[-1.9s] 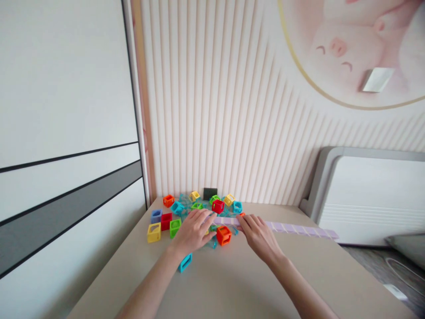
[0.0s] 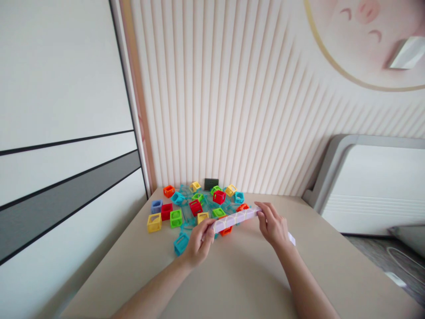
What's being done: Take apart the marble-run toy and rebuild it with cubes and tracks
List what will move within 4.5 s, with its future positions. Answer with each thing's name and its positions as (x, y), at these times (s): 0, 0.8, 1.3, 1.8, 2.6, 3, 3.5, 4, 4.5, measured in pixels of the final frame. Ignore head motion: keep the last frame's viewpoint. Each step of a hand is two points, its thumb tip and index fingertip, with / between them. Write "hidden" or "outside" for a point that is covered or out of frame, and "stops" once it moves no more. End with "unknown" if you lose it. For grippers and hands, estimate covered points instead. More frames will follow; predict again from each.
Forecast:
lilac and white snake twist puzzle: (255, 212) (252, 226) (250, 232) (249, 234) (246, 242) (240, 242) (231, 247) (225, 246) (226, 232)
left hand: (213, 229)/(219, 226) (210, 224)/(209, 217) (213, 217)/(212, 227) (218, 222)/(218, 237) (222, 229)/(220, 251) (226, 229)/(225, 247) (216, 220)/(220, 224) (211, 223)/(215, 214) (217, 222)/(220, 211)
right hand: (259, 212)/(255, 204) (249, 225)/(253, 230) (253, 232)/(255, 236) (256, 239)/(250, 235) (255, 246)/(252, 243) (249, 244)/(242, 241) (240, 250)/(236, 246) (227, 246)/(234, 245) (222, 233)/(234, 234)

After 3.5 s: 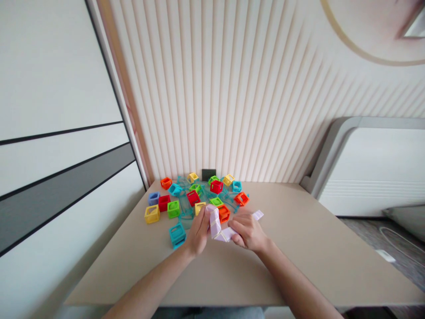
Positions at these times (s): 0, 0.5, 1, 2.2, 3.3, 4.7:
lilac and white snake twist puzzle: (227, 234) (221, 233) (222, 220) (222, 234) (229, 227) (211, 223)
left hand: (210, 210)/(216, 213) (206, 213)/(210, 204) (213, 211)/(215, 201) (210, 213)/(215, 216) (223, 232)/(229, 223) (203, 206)/(210, 208)
right hand: (234, 238)/(231, 233) (222, 234)/(230, 232) (218, 222)/(231, 222) (231, 226)/(239, 237) (228, 212)/(239, 224) (226, 203)/(243, 218)

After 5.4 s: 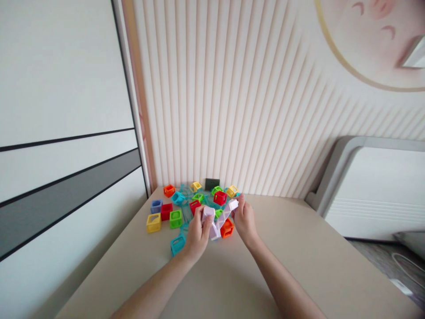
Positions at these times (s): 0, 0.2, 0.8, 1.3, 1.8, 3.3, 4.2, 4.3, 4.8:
lilac and white snake twist puzzle: (218, 222) (219, 221) (218, 212) (221, 216) (214, 225) (206, 209) (214, 205) (215, 205) (211, 208)
left hand: (210, 214)/(209, 210) (211, 214)/(210, 209) (207, 215)/(205, 207) (212, 219)/(212, 212) (208, 207)/(209, 213) (198, 207)/(198, 204) (206, 214)/(205, 198) (206, 214)/(206, 199) (214, 224)/(215, 216)
right hand: (239, 194)/(234, 213) (240, 196)/(230, 208) (221, 207)/(224, 216) (222, 211)/(224, 216) (218, 222)/(218, 216) (218, 214)/(217, 228) (231, 205)/(229, 218) (231, 207)/(226, 213) (223, 222)/(217, 211)

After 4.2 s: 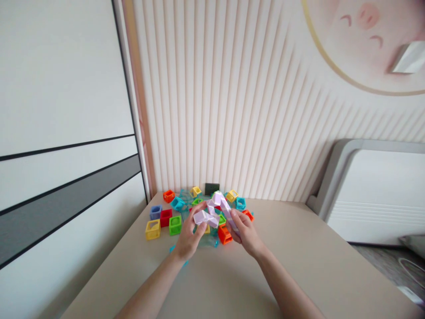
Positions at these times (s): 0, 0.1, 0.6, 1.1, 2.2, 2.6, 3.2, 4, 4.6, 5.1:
lilac and white snake twist puzzle: (214, 211) (214, 210) (210, 213) (202, 205) (205, 207) (212, 212) (225, 228) (211, 215) (200, 191) (191, 198)
left hand: (206, 221)/(204, 203) (206, 221)/(205, 204) (214, 230)/(215, 222) (209, 226)/(214, 223) (214, 228)/(219, 220) (216, 233)/(225, 223) (226, 250)/(234, 246) (203, 215)/(205, 207) (198, 187)/(199, 183) (185, 223)/(190, 223)
right hand: (230, 211)/(228, 224) (231, 212)/(226, 219) (223, 228)/(217, 216) (224, 215)/(219, 222) (223, 222)/(223, 240) (222, 232)/(226, 238) (224, 219)/(221, 212) (225, 223)/(218, 210) (225, 223)/(218, 219) (227, 221)/(221, 220)

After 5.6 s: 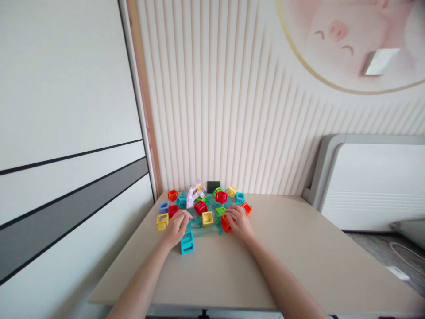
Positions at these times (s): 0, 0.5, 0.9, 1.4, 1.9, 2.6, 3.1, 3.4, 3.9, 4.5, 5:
orange hollow cube: (226, 223) (227, 222) (227, 222) (227, 220) (226, 223) (233, 211) (225, 213) (226, 216) (215, 214) stops
left hand: (188, 215)/(191, 221) (193, 218)/(196, 223) (194, 218)/(197, 224) (194, 218)/(197, 224) (194, 218)/(196, 224) (189, 215)/(193, 215) (229, 232)/(232, 231) (226, 229)/(228, 222) (219, 221)/(224, 230) (215, 218)/(219, 224) (215, 219)/(220, 224)
right hand: (227, 214)/(224, 213) (213, 227)/(206, 224) (223, 221)/(221, 213) (225, 219)/(221, 214) (226, 216)/(219, 214) (235, 205)/(230, 204) (233, 212)/(227, 205) (227, 217)/(222, 210) (239, 206)/(237, 198) (241, 208)/(247, 209) (244, 206)/(249, 204)

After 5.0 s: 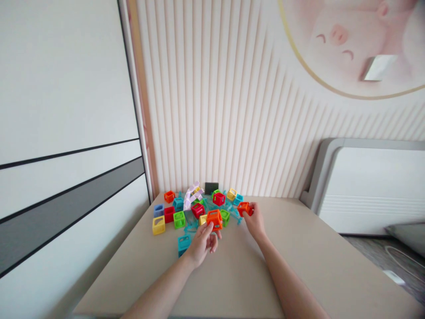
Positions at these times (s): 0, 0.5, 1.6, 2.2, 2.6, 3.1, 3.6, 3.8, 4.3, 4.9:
orange hollow cube: (214, 220) (215, 218) (208, 218) (207, 218) (209, 220) (209, 223) (209, 222) (208, 222) stops
orange hollow cube: (245, 209) (228, 212) (221, 214) (219, 215) (220, 216) (222, 216) (221, 218) stops
left hand: (214, 223)/(218, 228) (216, 224)/(219, 229) (211, 219)/(219, 223) (209, 218)/(217, 223) (216, 224)/(220, 228) (210, 220)/(219, 219) (216, 223)/(214, 213) (215, 223)/(216, 219) stops
right hand: (244, 209)/(248, 207) (228, 212)/(231, 208) (223, 219)/(221, 218) (221, 221)/(220, 217) (225, 216)/(223, 216) (224, 216)/(223, 220) (219, 224)/(218, 224) (218, 225)/(218, 227) stops

